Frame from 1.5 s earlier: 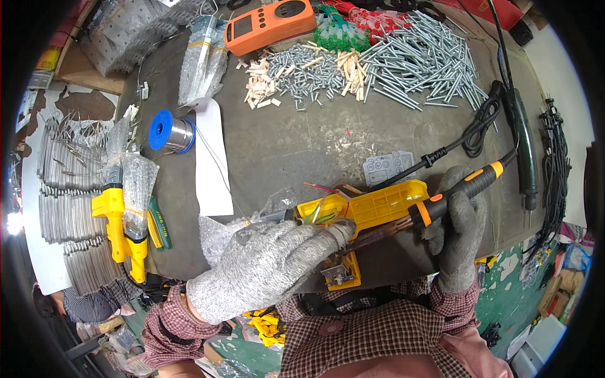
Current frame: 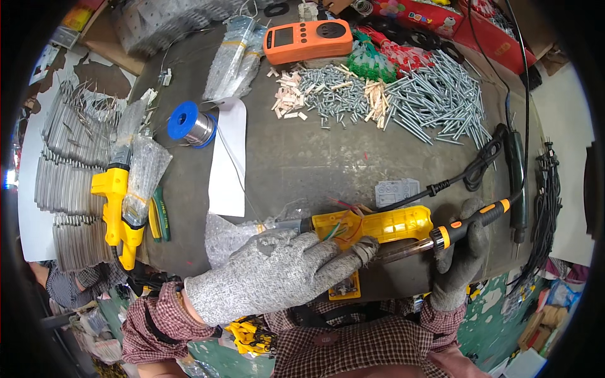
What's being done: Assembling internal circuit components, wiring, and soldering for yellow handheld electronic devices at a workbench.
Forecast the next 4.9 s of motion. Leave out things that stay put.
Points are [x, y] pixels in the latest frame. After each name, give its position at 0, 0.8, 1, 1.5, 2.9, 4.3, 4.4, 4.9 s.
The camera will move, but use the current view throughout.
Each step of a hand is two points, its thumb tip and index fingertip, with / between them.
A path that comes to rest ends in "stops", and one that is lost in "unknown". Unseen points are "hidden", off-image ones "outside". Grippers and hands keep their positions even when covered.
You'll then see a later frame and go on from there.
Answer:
thin solder wire strand: [238, 177] [238, 177] [238, 177] [238, 177] [260, 168] [235, 198] stops
left hand: [321, 272]/[371, 243] [316, 273]/[363, 247] [317, 273]/[364, 246] [319, 271]/[368, 244] [344, 260]/[357, 254] [283, 289]/[292, 280] [278, 291]/[284, 283] [301, 286]/[302, 280]
right hand: [480, 218]/[460, 214] [472, 225]/[455, 217] [473, 225]/[455, 217] [471, 225]/[456, 214] [470, 224]/[450, 211] [471, 236]/[459, 215] stops

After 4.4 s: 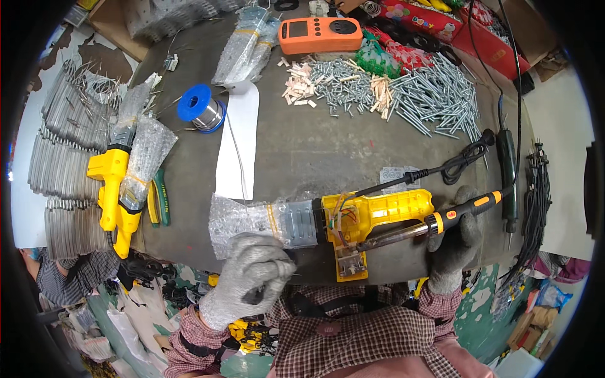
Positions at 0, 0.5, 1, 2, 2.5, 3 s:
thin solder wire strand: [242, 180] [244, 175] [252, 174] [230, 163] stops
left hand: [284, 275]/[292, 264] [310, 267]/[313, 259] [318, 262]/[328, 244] [225, 205]/[218, 191] [325, 244]/[387, 203] [334, 244]/[383, 207]
right hand: [470, 216]/[456, 198] [471, 215]/[455, 198] [471, 216]/[457, 198] [466, 205]/[451, 195] stops

